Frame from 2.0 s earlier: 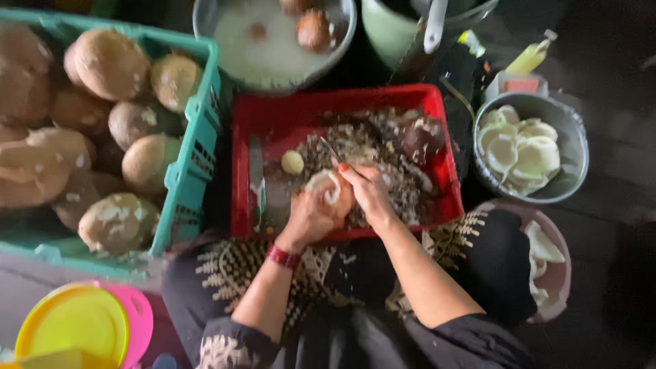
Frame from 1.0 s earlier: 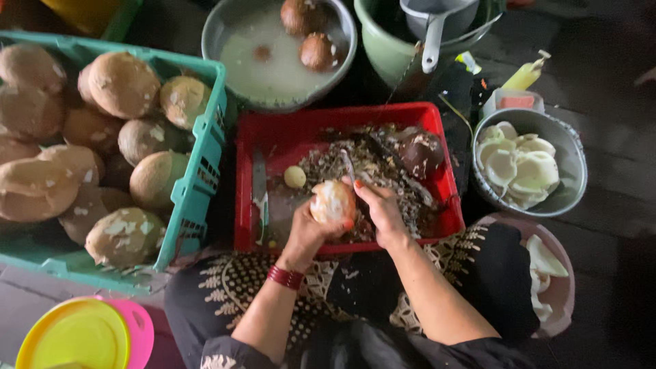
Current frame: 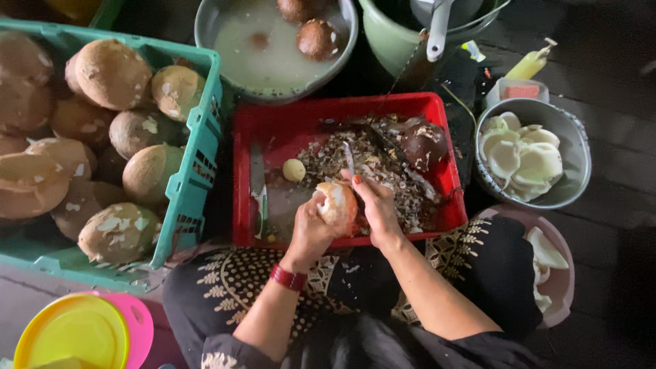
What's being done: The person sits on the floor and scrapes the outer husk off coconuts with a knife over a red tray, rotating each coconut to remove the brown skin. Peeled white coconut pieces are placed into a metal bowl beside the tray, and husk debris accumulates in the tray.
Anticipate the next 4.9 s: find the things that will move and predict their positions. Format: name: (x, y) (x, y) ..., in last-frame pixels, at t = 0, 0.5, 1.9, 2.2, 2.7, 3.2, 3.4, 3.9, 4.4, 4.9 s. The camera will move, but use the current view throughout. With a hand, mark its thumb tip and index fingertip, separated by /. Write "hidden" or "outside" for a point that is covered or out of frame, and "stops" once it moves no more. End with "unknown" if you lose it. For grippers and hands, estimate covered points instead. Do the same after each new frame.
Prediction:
small partly peeled coconut: (336, 205) (334, 204) (340, 204) (335, 206) (332, 201) (323, 201) (327, 204) (327, 204) (328, 200) (332, 200)
dark-handled scraping knife: (350, 163) (346, 162) (341, 173) (337, 177) (344, 163) (335, 163) (332, 163) (335, 162) (331, 174) (337, 174)
left hand: (355, 225)/(343, 196) (348, 223)/(341, 192) (352, 228)/(348, 192) (353, 223)/(347, 197) (347, 223)/(337, 190) (336, 218)/(334, 193) (336, 223)/(334, 194) (340, 223)/(336, 190) (338, 217)/(337, 202) (345, 217)/(346, 202)
right hand: (359, 175)/(348, 169) (347, 181)/(338, 176) (348, 183)/(341, 184) (341, 190)/(341, 185) (351, 175)/(340, 170) (340, 186)/(336, 178) (338, 184)/(329, 179) (344, 174)/(330, 179) (342, 185)/(330, 185) (335, 182)/(328, 177)

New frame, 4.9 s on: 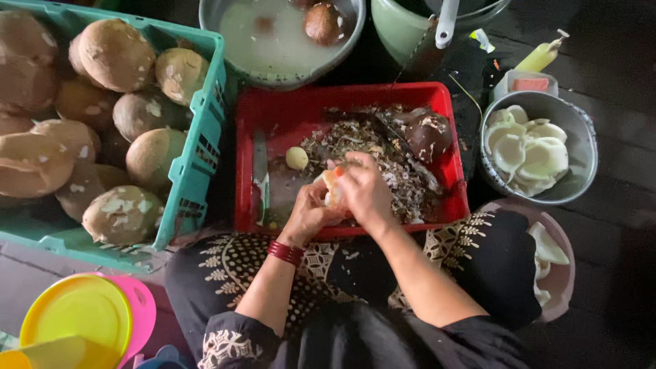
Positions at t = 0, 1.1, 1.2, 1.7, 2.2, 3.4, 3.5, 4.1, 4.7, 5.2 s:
dark-handled scraping knife: (339, 163) (311, 183) (341, 166) (342, 162) (342, 158) (306, 176) (303, 177) (335, 164) (345, 147) (352, 152)
left hand: (347, 206)/(348, 192) (339, 206)/(339, 178) (336, 213)/(341, 185) (348, 214)/(346, 194) (340, 227)/(342, 202) (352, 209)/(336, 173) (353, 207)/(338, 174) (347, 214)/(305, 171) (353, 199)/(307, 169) (351, 204)/(320, 170)
right hand: (337, 172)/(331, 166) (333, 185)/(331, 179) (338, 174)/(331, 167) (341, 176)/(333, 174) (358, 177)/(338, 175) (336, 184)/(334, 173) (335, 184)/(334, 171) (346, 171)/(335, 165) (352, 166)/(342, 163) (359, 171)/(349, 168)

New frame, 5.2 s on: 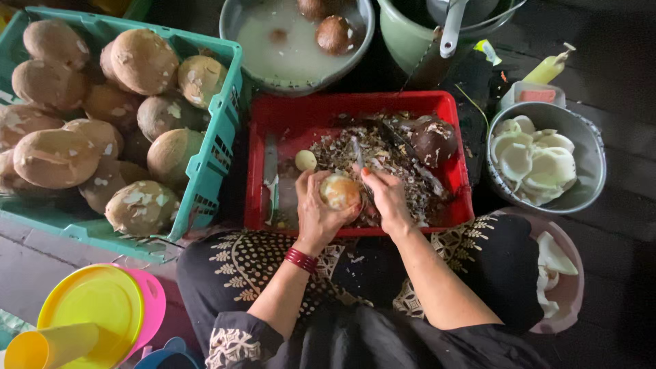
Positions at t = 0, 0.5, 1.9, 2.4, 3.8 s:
small partly peeled coconut: (339, 194) (343, 200) (339, 192) (344, 198) (324, 185)
dark-handled scraping knife: (359, 157) (355, 174) hidden (348, 174) (347, 160)
left hand: (356, 207)/(327, 173) (359, 223)/(328, 178) (345, 198)/(337, 173) (354, 207)/(338, 178) (340, 197)/(306, 175)
right hand: (366, 175)/(355, 172) (361, 170)/(352, 168) (347, 187)/(348, 181) (346, 181)/(346, 178) (355, 183)/(342, 173)

